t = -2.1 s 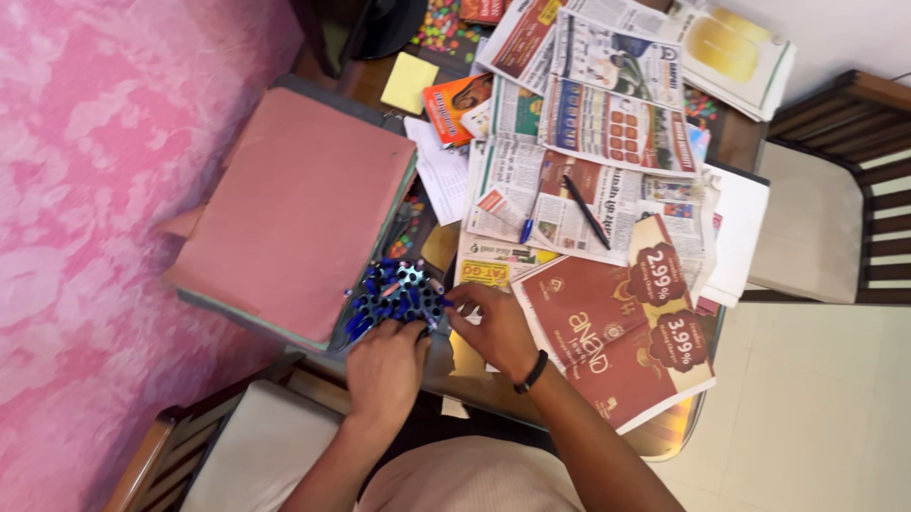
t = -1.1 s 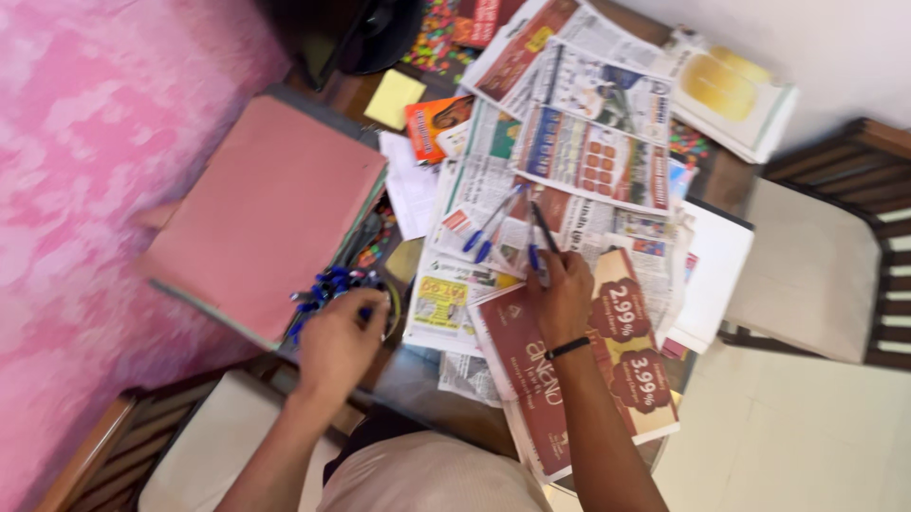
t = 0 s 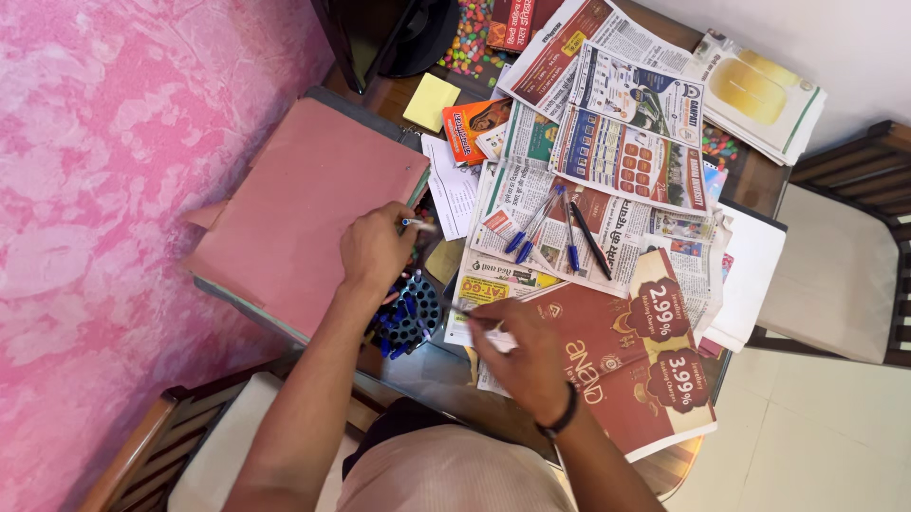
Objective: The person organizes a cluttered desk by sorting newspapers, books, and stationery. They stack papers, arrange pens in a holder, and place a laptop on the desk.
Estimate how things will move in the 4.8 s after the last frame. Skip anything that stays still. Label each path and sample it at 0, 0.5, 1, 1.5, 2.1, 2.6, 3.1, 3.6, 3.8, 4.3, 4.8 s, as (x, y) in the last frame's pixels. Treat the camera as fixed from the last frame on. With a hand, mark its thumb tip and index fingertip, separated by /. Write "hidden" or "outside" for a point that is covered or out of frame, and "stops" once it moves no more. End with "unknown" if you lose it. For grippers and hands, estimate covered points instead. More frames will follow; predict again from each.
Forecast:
light purple pen: hidden hidden hidden (561, 267) (600, 222) (595, 232) stops
black pen and blue pen pair: hidden hidden hidden (512, 198) (492, 186) (481, 159) stops
clear pen with blue cap: hidden hidden hidden (491, 206) (475, 203) (464, 200) (444, 229) (446, 230) (446, 230) (446, 230) hidden
pink pen: hidden hidden hidden hidden hidden hidden hidden (404, 261) (394, 235) (422, 241) (411, 245)
clear pen with blue cap: hidden hidden hidden hidden hidden hidden hidden hidden (381, 255) (420, 227) (469, 212)
light purple pen: hidden hidden hidden hidden hidden hidden hidden hidden hidden (551, 274) (533, 210)
left hand: (415, 228)/(409, 217) (389, 269)/(381, 260) (377, 255)/(371, 250) (456, 190)/(458, 191) (444, 179)/(444, 186) (429, 201)/(417, 182) (410, 238)/(401, 226) (390, 264)/(393, 252) (367, 244)/(365, 228) (404, 228)/(400, 211) (425, 273)/(421, 265)
right hand: (471, 324)/(477, 314) (451, 273)/(456, 263) (424, 285)/(424, 275) (604, 293)/(601, 292) (615, 249)/(631, 239) (594, 278)/(612, 266) (489, 311)/(494, 298) (421, 333)/(423, 319) (426, 334)/(423, 324) (575, 300)/(581, 294) (512, 294)/(517, 287)

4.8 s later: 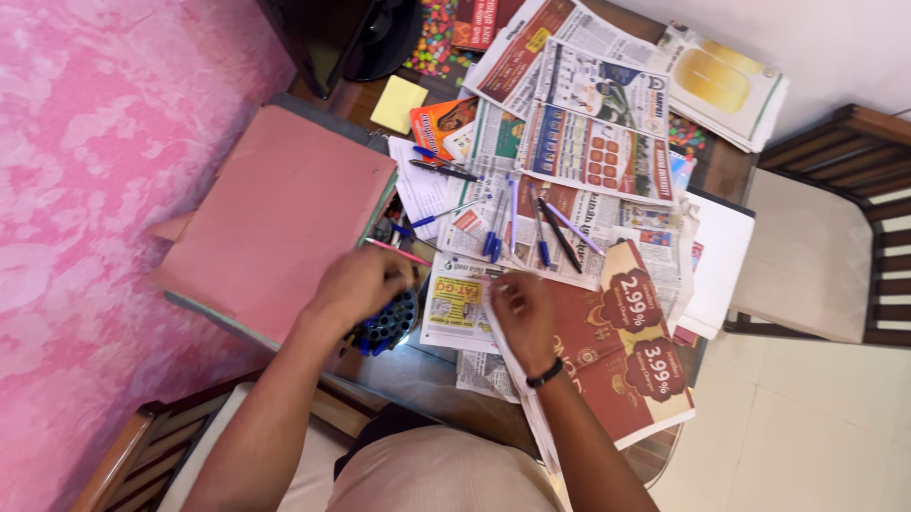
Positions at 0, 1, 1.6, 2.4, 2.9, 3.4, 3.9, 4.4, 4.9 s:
black computer monitor: (327, 37) (327, 37) (327, 37) (327, 37) outside outside (462, 46) (495, 100) (509, 95)
clear pen with blue cap: hidden (430, 214) (469, 192) (468, 183) hidden hidden hidden hidden hidden
slim dark pen: hidden hidden (525, 303) (566, 177) (340, 24) (340, 24) hidden hidden hidden
left hand: (403, 276)/(399, 269) (408, 216)/(408, 200) (434, 182)/(431, 164) (342, 141)/(330, 118) (284, 3)/outside (296, 59)/outside (450, 125)/(475, 94) (483, 227)/(494, 214) (230, 234)/(222, 211)
right hand: (491, 291)/(496, 284) (413, 356)/(408, 345) (527, 329)/(534, 309) (566, 214)/(587, 199) outside outside (503, 142)/(517, 101) (544, 161)/(540, 151) (332, 229)/(331, 216)

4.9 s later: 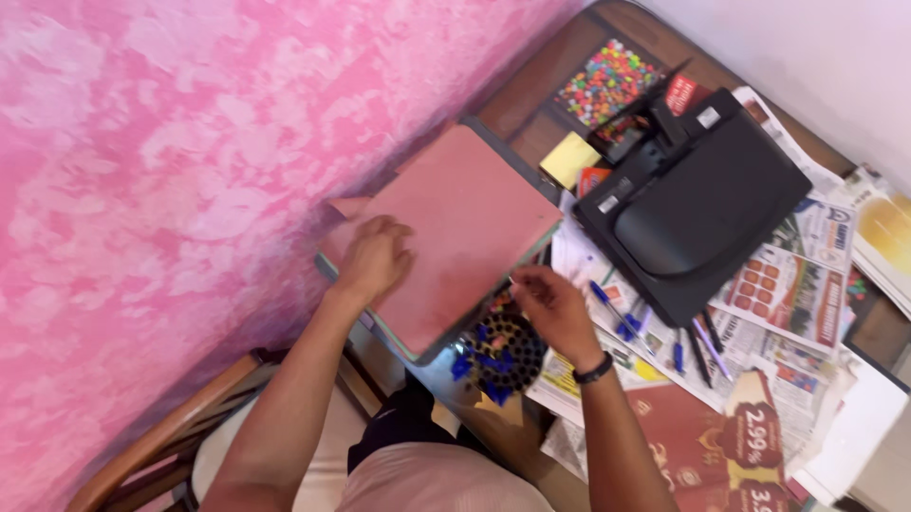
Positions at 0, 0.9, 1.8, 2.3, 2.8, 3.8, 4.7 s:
pink folder with torn flap: (441, 239) (435, 255) (418, 242) (553, 215) (715, 375) (696, 357) (537, 129)
pink folder with faint stamp: hidden hidden hidden hidden hidden (762, 425) (712, 212)
green folder with oval stamp: hidden hidden hidden (722, 269) outside (725, 297) (725, 297)
handwritten and printed sheets: hidden hidden hidden hidden (564, 231) (564, 231) (453, 210)
left hand: (409, 258)/(409, 234) (355, 257)/(352, 236) (362, 257)/(356, 237) (433, 228)/(427, 210) (640, 331)/(631, 321) (617, 351)/(609, 337) (442, 199)/(430, 170)
right hand: (514, 289)/(513, 275) (472, 290)/(515, 266) (457, 279)/(466, 247) (595, 299)/(603, 283) (749, 465)/(749, 452) (723, 450)/(718, 446) (751, 264)/(760, 263)

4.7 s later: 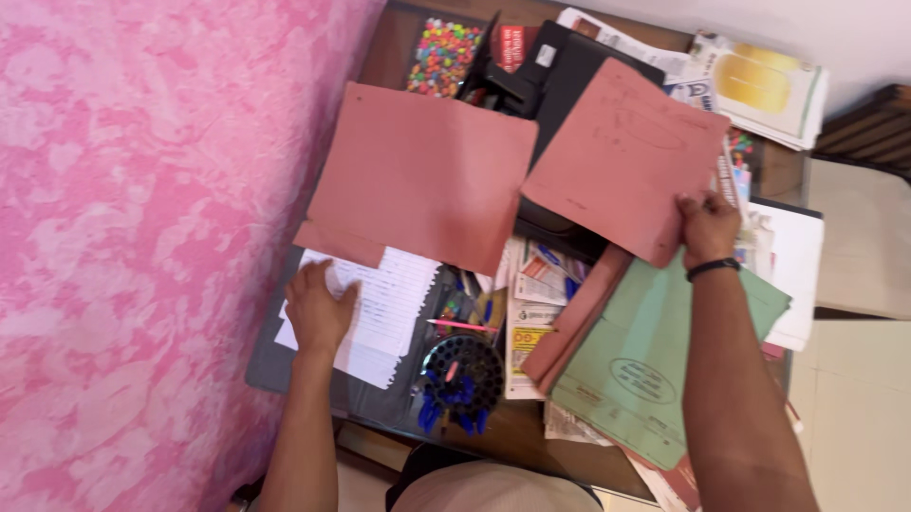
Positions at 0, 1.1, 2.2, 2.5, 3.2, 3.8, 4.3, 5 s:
pink folder with faint stamp: (626, 159) (672, 130) stops
green folder with oval stamp: (655, 356) (655, 356) (655, 356) (655, 356) (774, 295) (810, 325) (687, 137) (657, 93)
plain green folder: hidden hidden hidden hidden hidden hidden (672, 299) (713, 313)
plain pink folder: hidden hidden hidden hidden hidden hidden (821, 265) (882, 290)
handwritten and printed sheets: (367, 313) (367, 349) (550, 78) (513, 118) (547, 87) stops
loose notebook sheets: hidden hidden (638, 107) (625, 103) (554, 8) stops
left hand: (357, 285)/(330, 262) (333, 343)/(319, 327) (497, 131)/(485, 137) (459, 150)/(442, 172) (664, 313)/(647, 279) (685, 336)/(677, 317) (599, 150)/(588, 139) (697, 297)/(671, 258)
right hand: (683, 198)/(690, 191) (432, 311)/(422, 278) (647, 140)/(650, 126) (673, 116)/(690, 113) (739, 349)/(760, 336) (789, 378)/(784, 355) (737, 315)/(740, 299) (776, 340)/(765, 333)

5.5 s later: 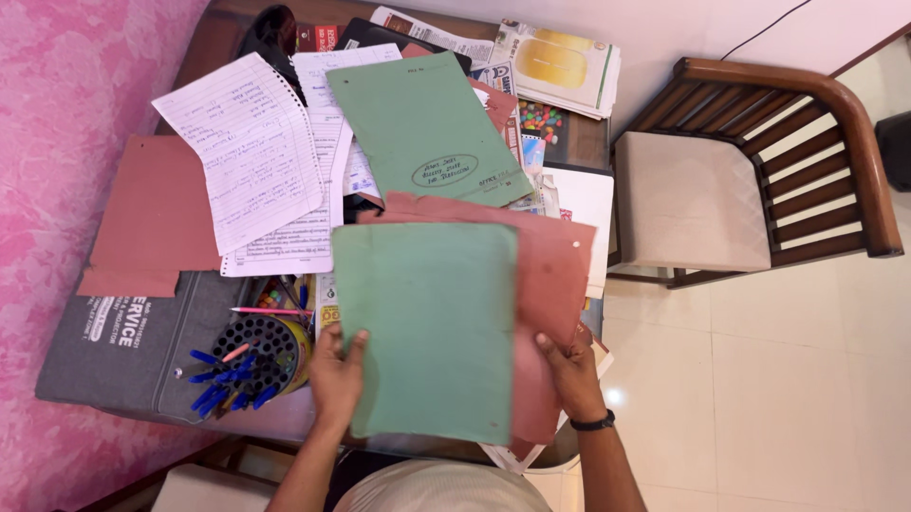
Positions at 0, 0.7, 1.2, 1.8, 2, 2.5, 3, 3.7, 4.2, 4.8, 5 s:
plain green folder: (424, 331) (362, 214) (370, 138) (370, 133) (381, 144) (326, 194) (341, 214) stops
plain pink folder: (552, 284) (514, 130) (473, 140) stops
pink folder with punched holes: hidden (456, 324) (454, 238) (437, 251) (444, 258) (461, 260) (479, 279) (460, 338) (447, 347) stops
worn pink folder: hidden hidden hidden hidden hidden (553, 204) (572, 245) (559, 223) (562, 252) stops
left hand: (361, 332)/(351, 321) (299, 252)/(285, 248) (285, 157)/(278, 153) (285, 144)/(277, 127) (287, 134)/(279, 126) (236, 174)/(215, 157) (437, 349)/(437, 320) (355, 416)/(348, 390) (189, 443)/(171, 408) (168, 459)/(170, 438) (160, 455)/(162, 438)
right hand: (544, 337)/(540, 324) (541, 167)/(545, 159) (476, 156)/(467, 144) (457, 160)/(451, 153) (463, 163)/(474, 141) (507, 226)/(509, 210) (537, 269)/(549, 264) (492, 284)/(503, 265) (205, 443)/(193, 410) (190, 460)/(177, 440) (193, 459)/(179, 441)

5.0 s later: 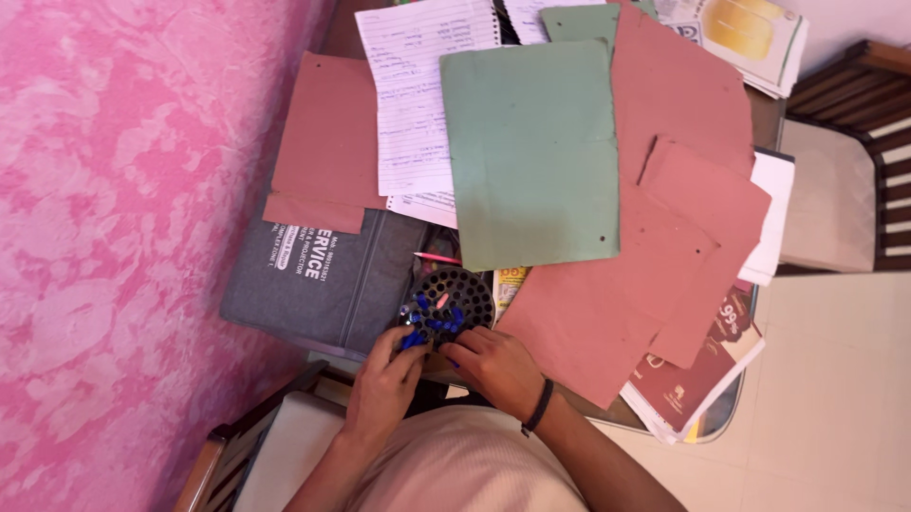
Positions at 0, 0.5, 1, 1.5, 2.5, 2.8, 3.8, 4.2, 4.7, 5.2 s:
bunch of blue pens and yellow pencil: (413, 338) (407, 347) (418, 360) (461, 355) (661, 121) (661, 139) (657, 119) (682, 144) stops
bunch of blue and black pens: hidden (452, 357) (500, 356) (578, 344) (709, 153) (684, 151) (693, 151) (710, 155) (717, 173) (717, 173)
left hand: (418, 359)/(424, 343) (410, 372)/(413, 355) (414, 370)/(414, 354) (477, 361)/(468, 349) (682, 125)/(676, 117) (681, 135)/(674, 128) (669, 147)/(666, 137) (689, 249)/(685, 242) (545, 300)/(537, 286) (445, 320)/(443, 302)
right hand: (457, 368)/(445, 349) (456, 375)/(453, 358) (523, 381)/(518, 363) (623, 352)/(617, 341) (764, 168)/(768, 165) (719, 168)/(734, 158) (720, 183)/(725, 166) (730, 179)/(738, 173) (616, 242)/(618, 230) (470, 329)/(462, 308)

